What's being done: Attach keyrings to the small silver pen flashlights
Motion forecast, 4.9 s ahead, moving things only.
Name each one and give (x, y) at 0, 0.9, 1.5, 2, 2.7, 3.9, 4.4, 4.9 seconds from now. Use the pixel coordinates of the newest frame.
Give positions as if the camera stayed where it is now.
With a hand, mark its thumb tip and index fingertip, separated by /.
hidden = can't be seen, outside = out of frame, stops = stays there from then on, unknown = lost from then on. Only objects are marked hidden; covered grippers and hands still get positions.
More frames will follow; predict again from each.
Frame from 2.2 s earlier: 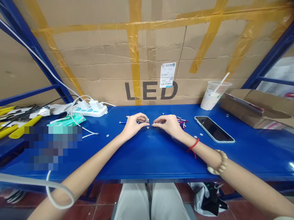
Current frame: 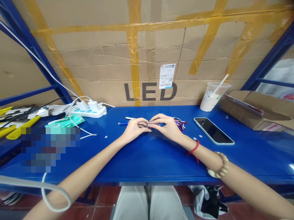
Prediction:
left hand: (153, 130)/(149, 125) (152, 124)/(155, 125) (151, 130)/(155, 129) (151, 125)/(154, 126) (153, 129)/(156, 128) unknown
right hand: (149, 126)/(148, 126) (154, 122)/(153, 123) (154, 128)/(155, 130) (155, 119)/(154, 124) (154, 126)/(155, 129) (151, 127)/(149, 124) (150, 131)/(152, 133) (154, 122)/(152, 122)

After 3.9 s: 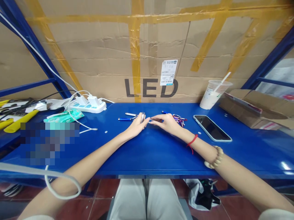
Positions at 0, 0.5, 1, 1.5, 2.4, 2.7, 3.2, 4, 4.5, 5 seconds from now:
silver pen flashlight with keyring: hidden (144, 119) (148, 119) (146, 119) (148, 124) (152, 120) (151, 122) (152, 123) (163, 121) hidden
blue pen flashlight: (124, 119) (124, 119) (124, 119) (124, 119) (124, 119) (124, 119) (124, 119) (124, 119) (131, 121) (137, 124)
right hand: (151, 123)/(149, 120) (150, 127)/(151, 129) (155, 118)/(152, 118) (155, 119)/(152, 120) (149, 124)/(147, 130) (151, 121)/(146, 119) (152, 121)/(147, 122) (151, 122)/(148, 121) (161, 122)/(161, 119) (150, 124)/(148, 116)

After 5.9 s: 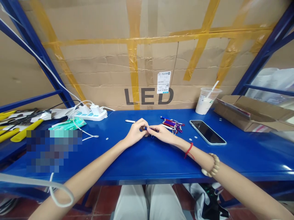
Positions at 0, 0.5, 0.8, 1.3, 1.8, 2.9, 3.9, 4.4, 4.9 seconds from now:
blue pen flashlight: (147, 128) (153, 126) (151, 125) (151, 127) (151, 129) (150, 129) (150, 129) (150, 128) hidden
silver pen flashlight with keyring: (130, 121) (130, 121) (130, 121) (130, 121) (130, 121) (130, 121) (130, 121) (139, 124) (148, 128)
left hand: (150, 129)/(147, 131) (150, 124)/(149, 124) (151, 125)/(148, 126) (140, 115)/(144, 118) (140, 115)/(147, 120) (140, 116)/(149, 121) (140, 115)/(148, 121) (137, 123)/(141, 119) (148, 128)/(150, 128)
right hand: (147, 129)/(143, 133) (149, 128)/(147, 123) (150, 126)/(147, 129) (150, 126)/(147, 129) (148, 129)/(147, 131) (149, 127)/(150, 134) (149, 127)/(149, 133) (152, 127)/(152, 131) (151, 124)/(148, 124)

